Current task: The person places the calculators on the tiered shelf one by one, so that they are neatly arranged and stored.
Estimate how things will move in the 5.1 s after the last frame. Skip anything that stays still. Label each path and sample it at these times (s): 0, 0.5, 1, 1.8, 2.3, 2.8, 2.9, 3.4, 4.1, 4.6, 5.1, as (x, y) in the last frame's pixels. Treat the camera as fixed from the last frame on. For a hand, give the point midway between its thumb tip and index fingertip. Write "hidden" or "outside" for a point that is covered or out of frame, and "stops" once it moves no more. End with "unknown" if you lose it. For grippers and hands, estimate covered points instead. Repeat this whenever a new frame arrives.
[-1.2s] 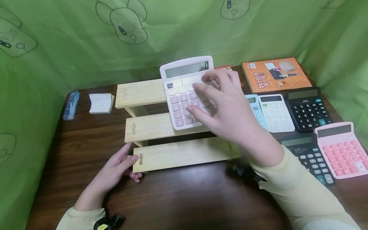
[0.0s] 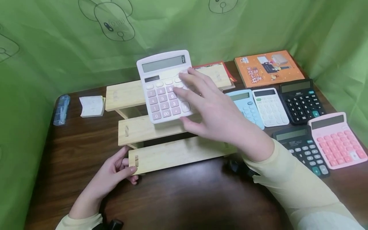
pale pink calculator with mauve and white keys: (168, 86) (167, 84) (165, 81) (159, 80) (152, 80) (150, 80) (149, 81) (147, 80) (145, 79) stops
right hand: (176, 104) (173, 103) (174, 100) (170, 100) (171, 98) (172, 101) (171, 101) (169, 103) (170, 100) (170, 103) (172, 104)

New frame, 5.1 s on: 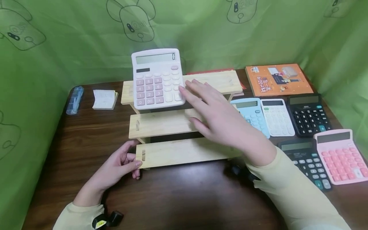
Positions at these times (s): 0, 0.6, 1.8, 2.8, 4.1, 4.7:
light blue calculator: (250, 118) (250, 118) (250, 118) (248, 116) (250, 104) (258, 80)
right hand: (184, 103) (242, 94) (250, 116) (234, 118) (248, 97) (260, 77)

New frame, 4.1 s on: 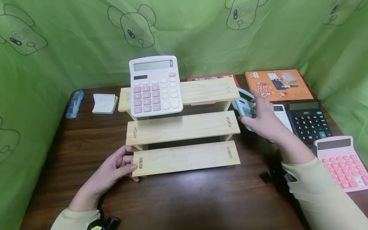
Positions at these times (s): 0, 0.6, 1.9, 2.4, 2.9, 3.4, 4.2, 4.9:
light blue calculator: (248, 111) (256, 88) (229, 86) (214, 82) (208, 80) stops
right hand: (247, 103) (258, 83) (221, 91) (213, 98) (214, 98) (213, 98) (211, 99) (225, 99)

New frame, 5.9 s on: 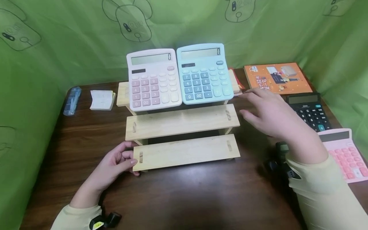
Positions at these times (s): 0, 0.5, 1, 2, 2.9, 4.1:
small white calculator: (278, 117) (276, 118) (271, 118) (258, 118) (256, 116) (246, 130)
right hand: (241, 104) (263, 103) (255, 108) (252, 108) (250, 111) (244, 130)

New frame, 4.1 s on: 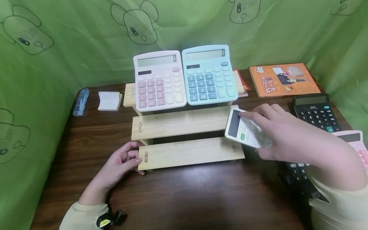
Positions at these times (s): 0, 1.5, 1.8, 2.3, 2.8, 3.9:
small white calculator: (250, 130) (222, 132) (221, 131) (220, 129) (214, 125) (192, 129)
right hand: (248, 131) (218, 139) (219, 136) (214, 139) (208, 136) (206, 145)

